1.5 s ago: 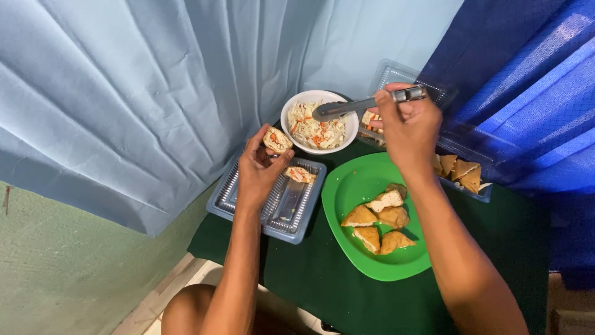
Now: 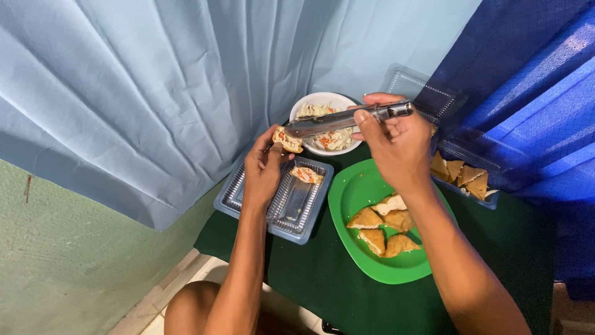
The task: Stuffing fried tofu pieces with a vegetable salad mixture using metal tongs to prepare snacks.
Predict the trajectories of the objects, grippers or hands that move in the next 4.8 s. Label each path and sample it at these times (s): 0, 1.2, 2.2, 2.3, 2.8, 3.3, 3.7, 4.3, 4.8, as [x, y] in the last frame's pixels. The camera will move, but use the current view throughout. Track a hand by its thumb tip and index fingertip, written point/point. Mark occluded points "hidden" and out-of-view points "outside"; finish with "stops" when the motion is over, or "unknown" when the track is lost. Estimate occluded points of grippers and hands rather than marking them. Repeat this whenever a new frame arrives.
metal tongs: [349, 118] [358, 116] [353, 122] [354, 124] [352, 125] [356, 121] [354, 123] [353, 127] [372, 114]
left hand: [278, 145]/[276, 126] [295, 149]/[280, 126] [297, 151]/[284, 128] [298, 151]/[284, 128] [299, 152]/[286, 129] [300, 152]/[286, 129] [300, 153]/[286, 129] [301, 153]/[287, 130] [291, 148]/[278, 129]
right hand: [362, 114]/[368, 99] [373, 111]/[380, 97] [361, 121]/[369, 104] [361, 124]/[369, 106] [358, 124]/[367, 106] [368, 120]/[374, 103] [364, 120]/[371, 103] [360, 125]/[368, 109] [388, 109]/[397, 96]

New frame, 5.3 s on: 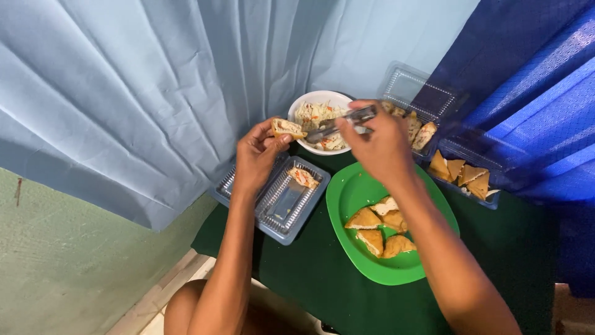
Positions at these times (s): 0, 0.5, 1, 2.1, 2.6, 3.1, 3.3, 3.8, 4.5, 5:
metal tongs: [341, 124] [376, 105] [354, 115] [363, 105] [382, 102] [369, 110] [374, 107] [379, 108] [362, 113] [362, 111]
right hand: [339, 122]/[351, 106] [384, 99]/[395, 87] [356, 114]/[365, 99] [364, 105]/[377, 92] [388, 103]/[394, 93] [375, 107]/[385, 97] [389, 101]/[397, 94] [394, 99]/[399, 94] [389, 101]/[387, 98] [386, 101]/[388, 94]

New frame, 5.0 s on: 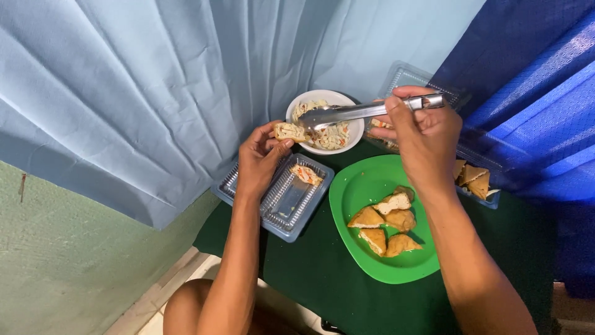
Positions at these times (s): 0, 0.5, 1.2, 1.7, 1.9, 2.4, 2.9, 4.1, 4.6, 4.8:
metal tongs: [369, 110] [354, 118] [363, 113] [367, 110] [365, 112] [369, 108] [364, 114] [357, 117] [377, 102] [382, 104]
right hand: [393, 100]/[395, 93] [376, 108]/[378, 104] [385, 104]/[386, 97] [392, 99]/[395, 92] [387, 102]/[390, 95] [398, 97]/[397, 91] [388, 104]/[389, 97] [383, 106]/[381, 105] [409, 91]/[405, 88] [402, 96]/[405, 95]

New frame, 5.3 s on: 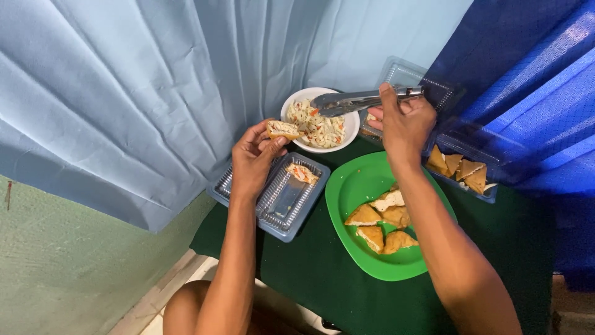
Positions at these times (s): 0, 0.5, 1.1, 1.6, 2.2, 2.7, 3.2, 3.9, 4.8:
metal tongs: [366, 100] [367, 99] [352, 107] [353, 105] [349, 111] [368, 100] [375, 104] [370, 108] [350, 110]
right hand: [387, 88]/[389, 97] [384, 90]/[385, 97] [368, 97]/[371, 84] [380, 89]/[378, 86] [372, 96]/[371, 98] [398, 86]/[395, 84] [390, 97]/[396, 89] [388, 98]/[391, 93] [381, 99]/[381, 96]

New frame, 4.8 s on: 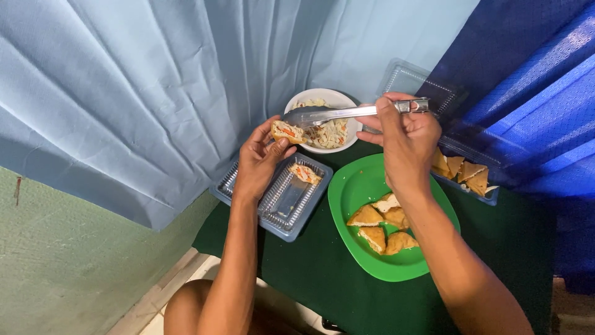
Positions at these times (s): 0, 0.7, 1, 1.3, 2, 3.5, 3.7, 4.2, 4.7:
metal tongs: [355, 112] [350, 120] [355, 112] [343, 121] [376, 110] [370, 104] [357, 119] [375, 116] [374, 121]
left hand: [286, 140]/[277, 117] [287, 141]/[279, 121] [287, 141]/[279, 120] [288, 141]/[278, 119] [279, 135]/[265, 114] [280, 138]/[267, 118] stops
right hand: [386, 101]/[386, 98] [368, 111]/[369, 109] [388, 101]/[386, 100] [370, 112]/[367, 117] [398, 104]/[403, 99] [376, 104]/[386, 92] [365, 116]/[372, 104] [382, 114]/[394, 100] [377, 124]/[384, 106]

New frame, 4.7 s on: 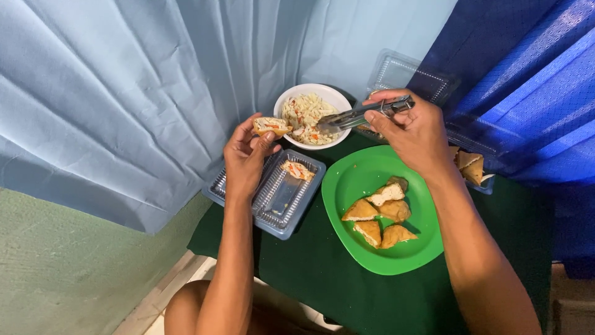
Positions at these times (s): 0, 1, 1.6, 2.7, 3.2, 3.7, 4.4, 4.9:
metal tongs: [363, 114] [353, 98] [340, 109] [330, 116] [323, 119] [331, 121] [339, 119] [357, 100]
left hand: [271, 134]/[258, 114] [280, 140]/[267, 116] [279, 139]/[266, 116] [279, 140]/[265, 118] [281, 141]/[267, 118] [281, 142]/[266, 118] [275, 137]/[260, 115] [275, 136]/[260, 115]
right hand: [367, 117]/[373, 97] [374, 90]/[380, 75] [368, 97]/[368, 97] [357, 104]/[354, 113] [352, 107]/[350, 119] [360, 107]/[357, 119] [341, 114]/[356, 105] [363, 99]/[376, 87]

